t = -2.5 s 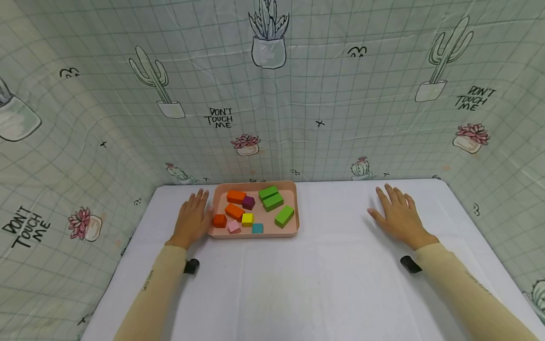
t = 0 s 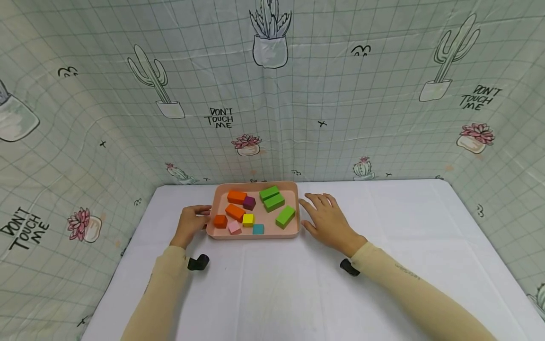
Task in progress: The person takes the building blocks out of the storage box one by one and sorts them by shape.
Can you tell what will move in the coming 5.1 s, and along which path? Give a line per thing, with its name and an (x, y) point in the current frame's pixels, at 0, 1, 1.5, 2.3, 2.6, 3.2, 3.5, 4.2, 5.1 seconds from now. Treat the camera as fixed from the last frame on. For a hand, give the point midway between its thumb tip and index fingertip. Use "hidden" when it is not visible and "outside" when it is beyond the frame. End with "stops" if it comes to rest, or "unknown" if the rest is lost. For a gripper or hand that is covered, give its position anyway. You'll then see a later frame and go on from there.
green rectangular block: (285, 216) (285, 216) (282, 218) (284, 215) (295, 207) (328, 204) (334, 205) stops
right hand: (303, 210) (284, 213) (283, 215) (286, 213) (297, 205) (328, 203) (335, 203) (333, 206) (321, 203)

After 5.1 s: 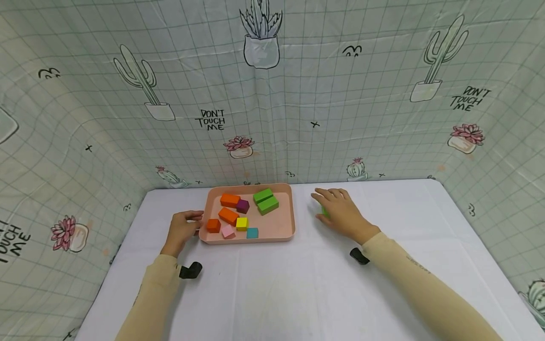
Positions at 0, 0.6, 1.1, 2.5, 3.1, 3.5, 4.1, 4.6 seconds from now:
green rectangular block: (267, 205) (267, 205) (267, 205) (264, 205) (265, 208) (270, 211) (276, 211) (290, 206)
right hand: (316, 204) (293, 202) (281, 201) (268, 204) (268, 204) (272, 208) (277, 207) (292, 203)

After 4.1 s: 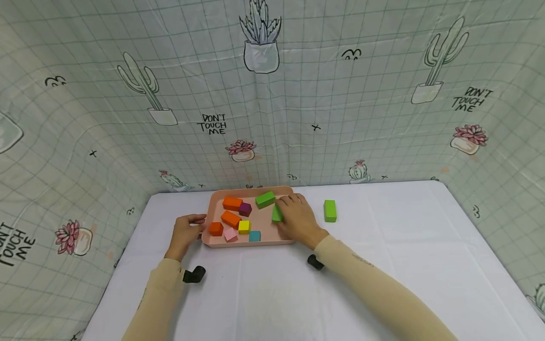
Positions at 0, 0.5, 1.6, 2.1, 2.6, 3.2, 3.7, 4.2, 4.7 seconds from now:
green rectangular block: (278, 214) (292, 209) (344, 203) (345, 209) stops
right hand: (279, 209) (294, 206) (345, 202) (346, 207) (344, 209) (337, 204) (314, 203) (295, 202) (278, 200)

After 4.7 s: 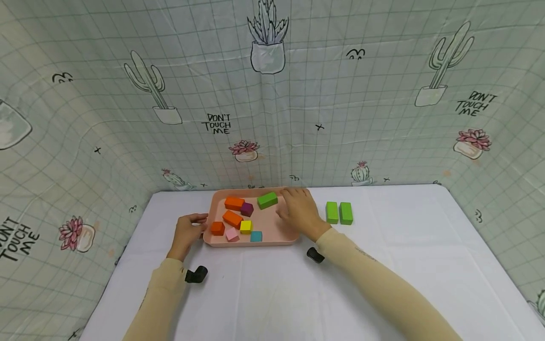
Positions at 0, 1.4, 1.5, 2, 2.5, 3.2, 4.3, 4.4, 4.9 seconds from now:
green rectangular block: (267, 200) (263, 201) (263, 201) (266, 204) (272, 206) (278, 209) (342, 196) (349, 196) (372, 202)
right hand: (280, 200) (266, 201) (266, 202) (267, 207) (273, 206) (280, 207) (343, 197) (350, 197) (373, 203)

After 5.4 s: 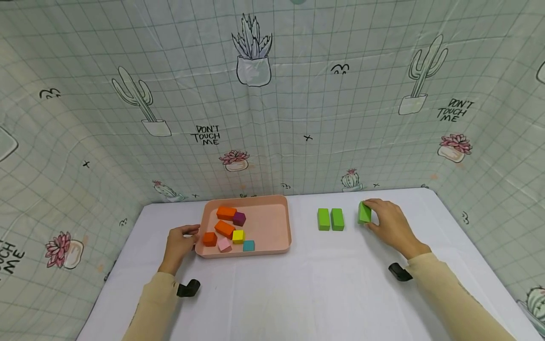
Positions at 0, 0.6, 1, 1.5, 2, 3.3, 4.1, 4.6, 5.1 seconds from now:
green rectangular block: (364, 212) (355, 220) stops
right hand: (365, 213) (356, 218) (353, 218) (336, 215) (301, 225) (260, 235) (250, 243) (250, 245) (259, 243)

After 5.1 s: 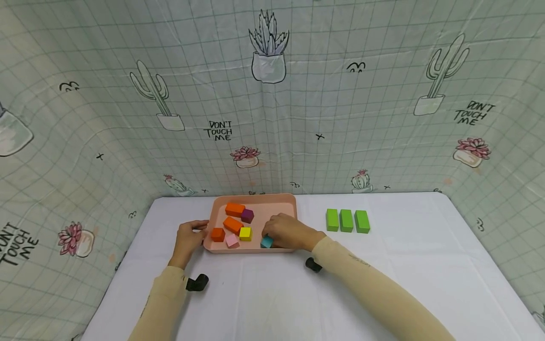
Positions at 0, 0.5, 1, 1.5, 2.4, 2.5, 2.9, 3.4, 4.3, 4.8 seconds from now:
teal cube block: (267, 242) (281, 230) (303, 221) (329, 230) (336, 244) stops
right hand: (267, 242) (283, 230) (305, 222) (332, 230) (338, 242) (338, 242) (336, 238) (310, 232) (267, 227) (254, 228)

